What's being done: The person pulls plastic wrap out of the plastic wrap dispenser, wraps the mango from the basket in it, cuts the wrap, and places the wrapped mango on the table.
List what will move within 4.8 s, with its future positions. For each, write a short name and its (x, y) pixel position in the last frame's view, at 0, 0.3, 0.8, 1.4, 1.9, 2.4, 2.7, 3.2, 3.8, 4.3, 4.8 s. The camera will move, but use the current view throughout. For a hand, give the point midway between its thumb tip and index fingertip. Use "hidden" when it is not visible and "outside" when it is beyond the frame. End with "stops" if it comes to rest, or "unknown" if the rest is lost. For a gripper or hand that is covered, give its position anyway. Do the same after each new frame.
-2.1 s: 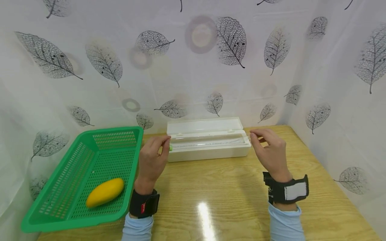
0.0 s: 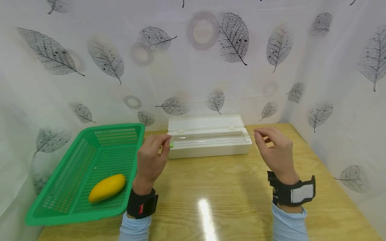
clear plastic wrap sheet: (211, 137) (212, 139) (212, 141) (212, 141) (212, 144) (213, 148) (213, 150) (213, 155) (214, 163) (213, 167) (213, 170)
left hand: (170, 139) (169, 142) (168, 145) (168, 146) (168, 149) (169, 154) (169, 158) (170, 167) (172, 180) (172, 188) (173, 195)
right hand: (256, 132) (256, 135) (258, 138) (259, 139) (259, 142) (263, 154) (263, 158) (263, 166) (262, 182) (260, 188) (256, 194)

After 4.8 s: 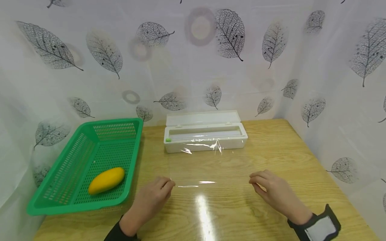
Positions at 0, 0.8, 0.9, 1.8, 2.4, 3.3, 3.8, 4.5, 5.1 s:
left hand: (172, 186) (171, 192) (171, 192) (170, 195) (172, 196) (172, 199) (172, 199) (173, 199) (168, 196)
right hand: (251, 185) (248, 189) (248, 189) (245, 192) (245, 195) (245, 196) (244, 196) (245, 195) (247, 189)

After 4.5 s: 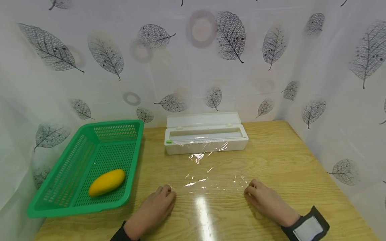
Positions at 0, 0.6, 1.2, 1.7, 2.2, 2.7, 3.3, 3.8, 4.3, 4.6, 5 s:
left hand: (173, 201) (168, 198) (181, 188) (173, 179) (117, 163) (111, 168) (114, 172) (111, 182) (97, 177) (109, 186) (109, 187)
right hand: (246, 197) (248, 191) (229, 172) (226, 174) (231, 171) (233, 170) (235, 170) (235, 170) (238, 169) stops

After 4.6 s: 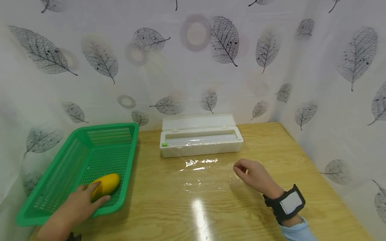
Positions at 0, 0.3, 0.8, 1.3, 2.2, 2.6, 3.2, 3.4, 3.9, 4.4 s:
yellow mango: (103, 187) (103, 187) (102, 186) (104, 186) (103, 184) (103, 180) (102, 173) (101, 167) (110, 174) (116, 174)
green plastic basket: (87, 171) (87, 171) (87, 171) (87, 171) (87, 171) (87, 171) (87, 171) (87, 171) (88, 175) (93, 179)
left hand: (104, 190) (104, 191) (102, 190) (104, 189) (99, 183) unknown

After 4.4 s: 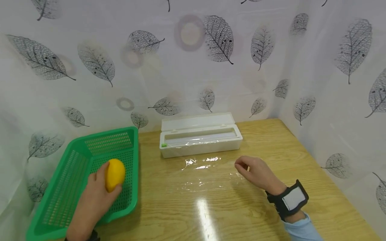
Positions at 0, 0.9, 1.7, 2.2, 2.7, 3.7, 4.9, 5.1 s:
yellow mango: (115, 175) (151, 176) (190, 184) (204, 174) (205, 164) stops
green plastic basket: (94, 181) (102, 182) (106, 182) (106, 182) (106, 182) (106, 182) (91, 181) (89, 180)
left hand: (113, 174) (151, 177) (192, 189) (203, 177) (205, 166) (204, 166) (172, 162) (168, 163)

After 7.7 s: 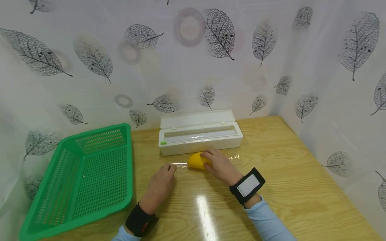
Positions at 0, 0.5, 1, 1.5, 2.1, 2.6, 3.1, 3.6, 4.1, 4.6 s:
clear plastic wrap sheet: (202, 163) (204, 161) (205, 159) (206, 158) (206, 157) (207, 156) (213, 159) stops
left hand: (172, 173) (178, 163) (193, 156) (203, 156) stops
right hand: (201, 161) (202, 161) (202, 161) (205, 159) (204, 157) (205, 156) (227, 167) (239, 176) (240, 177) (239, 184)

